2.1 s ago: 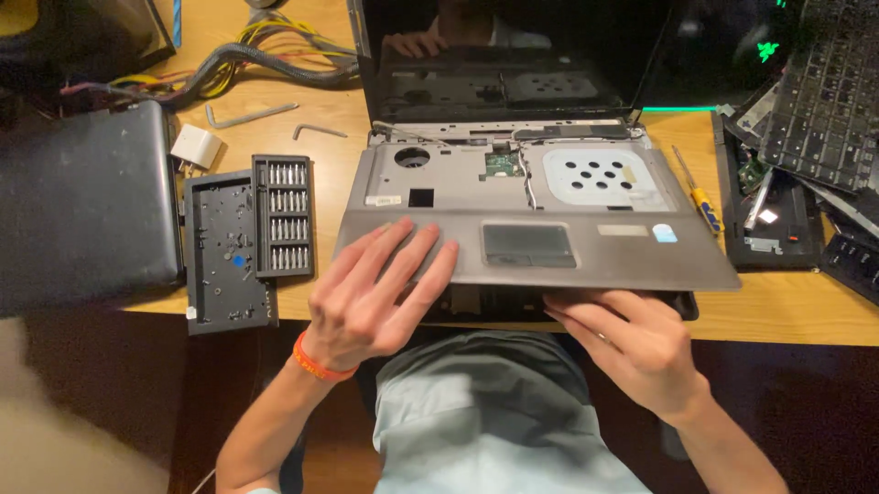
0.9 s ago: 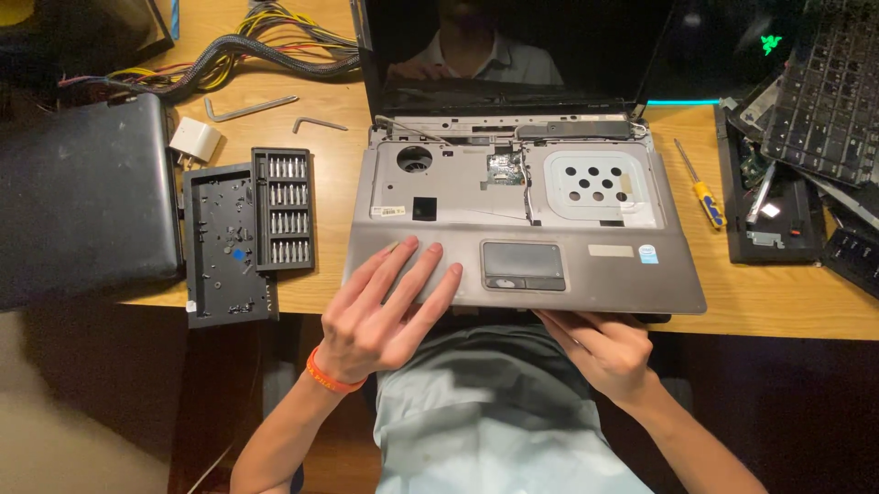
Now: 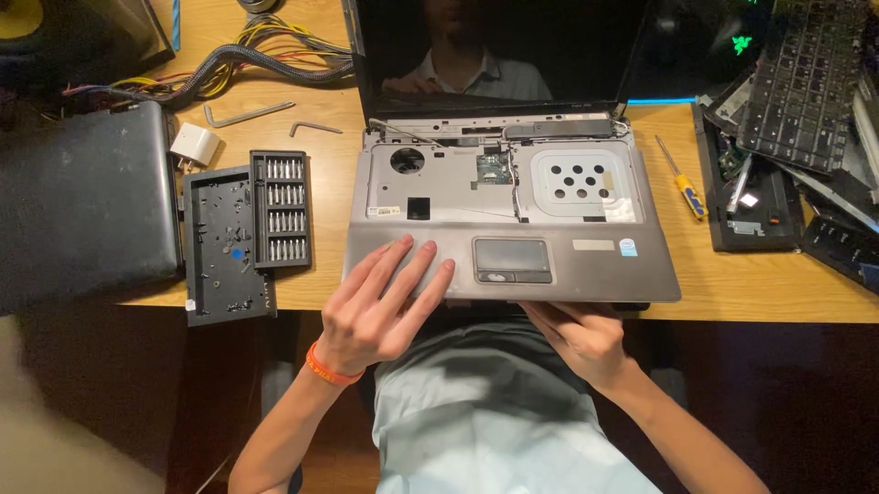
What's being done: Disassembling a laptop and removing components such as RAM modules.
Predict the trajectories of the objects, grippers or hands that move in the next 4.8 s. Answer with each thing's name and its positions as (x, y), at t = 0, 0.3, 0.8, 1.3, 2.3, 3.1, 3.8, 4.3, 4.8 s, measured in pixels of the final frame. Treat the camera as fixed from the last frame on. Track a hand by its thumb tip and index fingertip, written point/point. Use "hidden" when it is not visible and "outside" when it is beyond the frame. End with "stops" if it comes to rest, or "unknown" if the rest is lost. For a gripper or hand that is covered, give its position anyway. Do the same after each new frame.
silver laptop palmrest cover with touchpad: (508, 226) (508, 229) (511, 234) (506, 238) (530, 169) (509, 213) (506, 249) (511, 248) (521, 252)
yellow-handled screwdriver: (687, 191) (687, 191) (687, 191) (687, 191) (709, 207) (607, 320) (591, 331) (592, 334) (607, 330)
thin red pry tool: hidden (555, 326) (648, 308) (768, 284) (695, 295) stops
left hand: (422, 280)/(445, 255) (421, 283)/(444, 258) (419, 294)/(444, 265) (413, 292)/(442, 268) (443, 191)/(432, 176) (437, 262)/(431, 238) (428, 301)/(430, 245) (520, 123)/(499, 128) (523, 110)/(498, 127)
right hand: (534, 304)/(547, 316) (536, 303)/(559, 332) (541, 316)/(548, 313) (722, 284)/(739, 276) (699, 206)/(708, 196) (601, 318)/(609, 302) (588, 340)/(594, 323) (586, 344)/(588, 325) (601, 335)/(606, 314)

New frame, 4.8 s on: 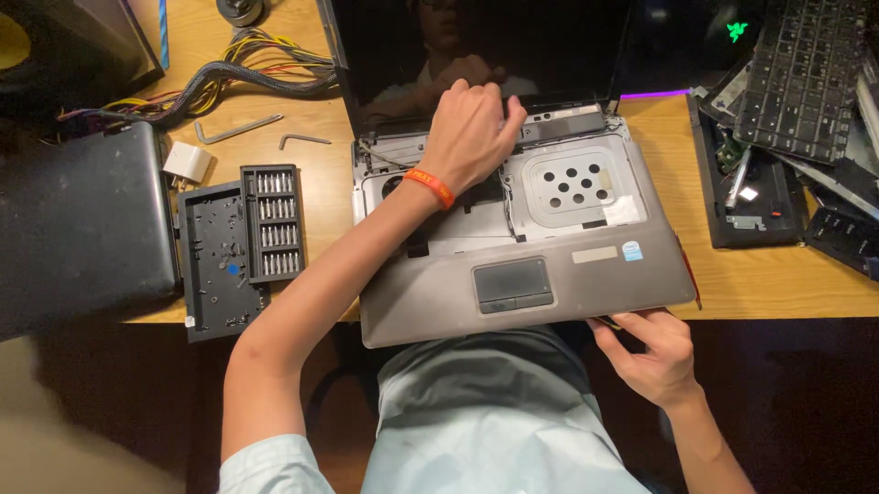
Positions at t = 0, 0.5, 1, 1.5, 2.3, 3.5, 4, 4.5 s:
silver laptop palmrest cover with touchpad: (516, 244) (515, 240) (524, 238) (502, 241) (507, 192) (505, 161) (501, 244) (494, 258)
yellow-handled screwdriver: (604, 320) (603, 324) (602, 321) (586, 334) (573, 308) (645, 234) (641, 364) (581, 231)
open laptop with glossy black screen: (486, 118) (488, 118) (477, 134) stops
left hand: (514, 102)/(490, 120) (527, 124)/(492, 129) (527, 246)/(514, 172) (451, 308)/(483, 261) (444, 260)/(475, 203) (439, 207)/(456, 181) (447, 311)/(475, 272) (454, 321)/(475, 286)
right hand: (598, 324)/(602, 303) (592, 328)/(600, 309) (587, 322)/(593, 310) (581, 339)/(593, 322) (574, 309)/(577, 288) (654, 226)/(659, 215) (640, 373)/(649, 353) (546, 233)/(553, 231)

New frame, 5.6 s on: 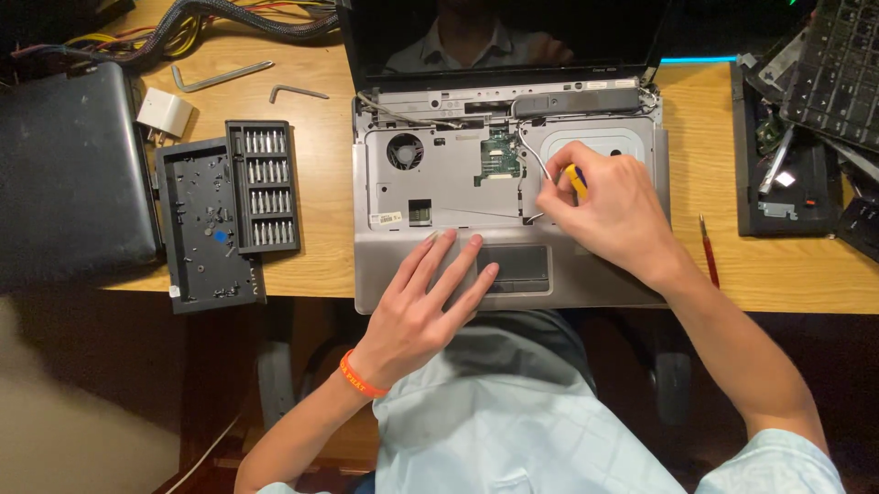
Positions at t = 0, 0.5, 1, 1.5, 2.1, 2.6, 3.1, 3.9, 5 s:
yellow-handled screwdriver: (575, 181) (547, 174) (551, 145) (542, 152) (640, 163) (626, 159) (622, 122) hidden (729, 103)
dark gray laptop speaker bar: (575, 102) (575, 102) (575, 102) (575, 102) (600, 116) (598, 107) (572, 102) (575, 83) (569, 88)
black and white antenna wires: (541, 165) (525, 162) (521, 164) (524, 162) (604, 159) (579, 152) (520, 157) (521, 150) (643, 131)
right hand: (546, 190)/(554, 183) (517, 182)/(526, 176) (531, 142)/(543, 150) (523, 138)/(536, 148) (612, 156)/(616, 171) (581, 152)/(579, 146) (579, 124)/(586, 91) (570, 127)/(571, 103) (686, 96)/(691, 91)

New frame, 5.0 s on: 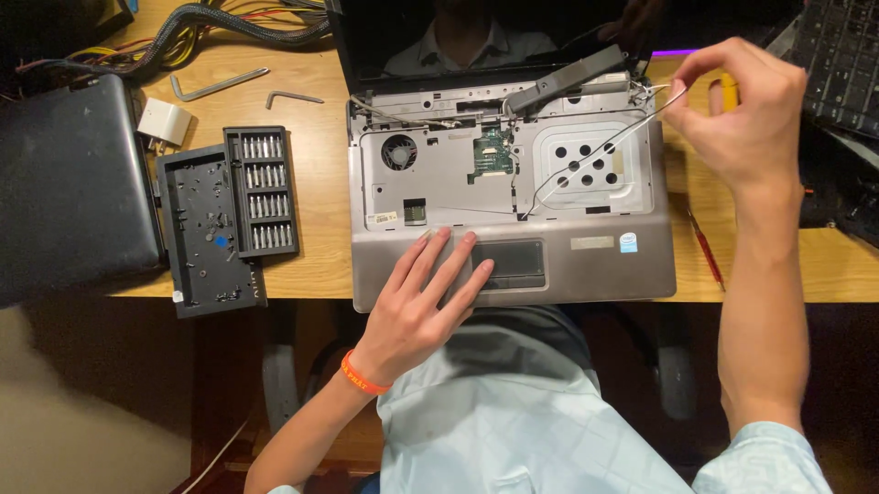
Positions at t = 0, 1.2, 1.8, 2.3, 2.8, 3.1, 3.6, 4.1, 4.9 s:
silver laptop palmrest cover with touchpad: (511, 224) (513, 225) (513, 223) (527, 208) (541, 172) (531, 181) (538, 173) (537, 173) (519, 215)
yellow-handled screwdriver: (728, 92) (717, 104) (717, 85) (725, 78) (738, 91) (774, 149) hidden hidden hidden
black and white antenna wires: (639, 123) (585, 104) (621, 101) (629, 107) (611, 108) (564, 140) stops
left hand: (470, 292)/(486, 257) (465, 290)/(487, 258) (457, 286)/(486, 258) (464, 272)/(481, 243) (451, 227)/(473, 190) (442, 234)/(467, 197) (445, 220)/(474, 185) (440, 220)/(470, 184) (460, 280)/(475, 251)
right hand: (684, 86)/(688, 81) (684, 94)/(687, 90) (686, 65)/(689, 61) (674, 66)/(690, 62) (689, 79)/(680, 69) (844, 86)/(792, 86) (748, 207)/(730, 222) (656, 228)/(669, 207) (720, 199)/(669, 209)

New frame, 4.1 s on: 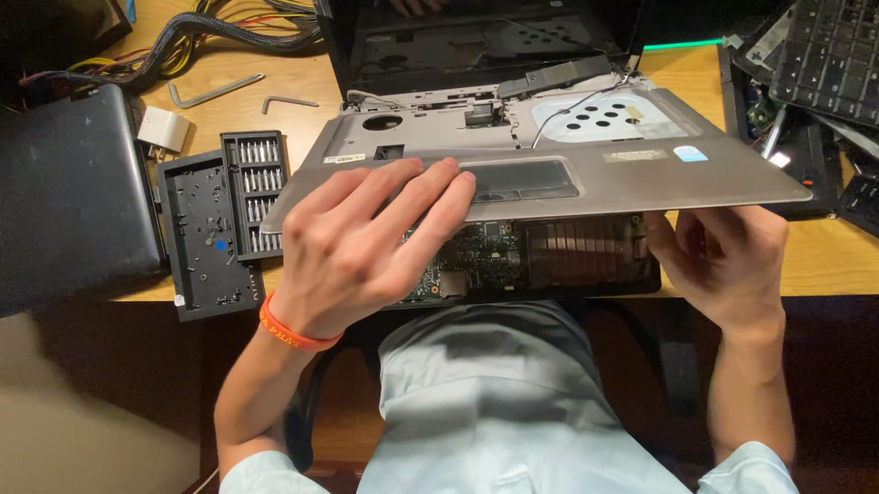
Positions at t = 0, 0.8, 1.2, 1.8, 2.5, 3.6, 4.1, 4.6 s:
silver laptop palmrest cover with touchpad: (519, 152) (505, 198) (509, 221) (483, 237) (483, 233) (503, 203) stops
yellow-handled screwdriver: hidden hidden hidden (661, 256) (671, 235) (727, 82) (701, 108) (645, 188)
dark gray laptop speaker bar: (555, 77) (555, 77) (555, 77) (555, 77) (555, 77) (578, 90) (573, 90) (567, 91)
black and white antenna wires: (577, 103) (577, 103) (577, 103) (577, 103) (577, 103) (629, 34) (513, 165) (588, 125)
left hand: (429, 205)/(457, 168) (452, 266)/(466, 237) (461, 302)/(479, 273) (437, 313)/(455, 269) (463, 294)/(451, 253) (595, 38)/(581, 47) (613, 25)/(592, 28) (467, 283)/(512, 167)
right hand: (652, 215)/(664, 193) (717, 185)/(668, 198) (662, 209)/(638, 176) (619, 244)/(631, 269) (640, 223)/(653, 233) (707, 82)/(694, 49) (674, 99)/(664, 76) (632, 241)/(611, 184)

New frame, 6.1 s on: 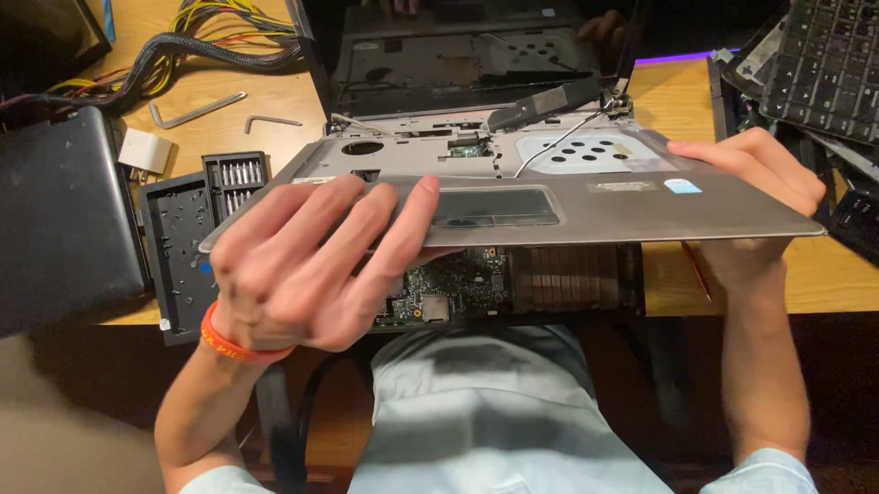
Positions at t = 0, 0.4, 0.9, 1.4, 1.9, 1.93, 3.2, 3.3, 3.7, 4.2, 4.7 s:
silver laptop palmrest cover with touchpad: (494, 181) (497, 204) (494, 189) (493, 199) (489, 213) (489, 213) (480, 236) (478, 236) (473, 235) (482, 233) (475, 234)
yellow-handled screwdriver: hidden hidden hidden (744, 183) hidden hidden (685, 269) (682, 269) (672, 287) (552, 207) (527, 223)
left hand: (415, 218)/(424, 173) (286, 232)/(273, 208) (277, 210)/(257, 189) (289, 272)/(286, 247) (474, 275)/(482, 256) (472, 278)/(480, 260) (401, 325)/(405, 305) (400, 328)/(404, 306) (392, 332)/(396, 309) (393, 336)/(396, 310) (437, 298)/(438, 269)
right hand: (679, 165)/(684, 144) (672, 193)/(680, 156) (666, 179)/(688, 157) (667, 180)/(672, 155) (650, 222)/(633, 203) (648, 223)/(632, 205) (627, 264)/(600, 236) (638, 268)/(599, 239) (667, 299)/(590, 239) (554, 208)/(495, 208) (530, 224)/(495, 211)

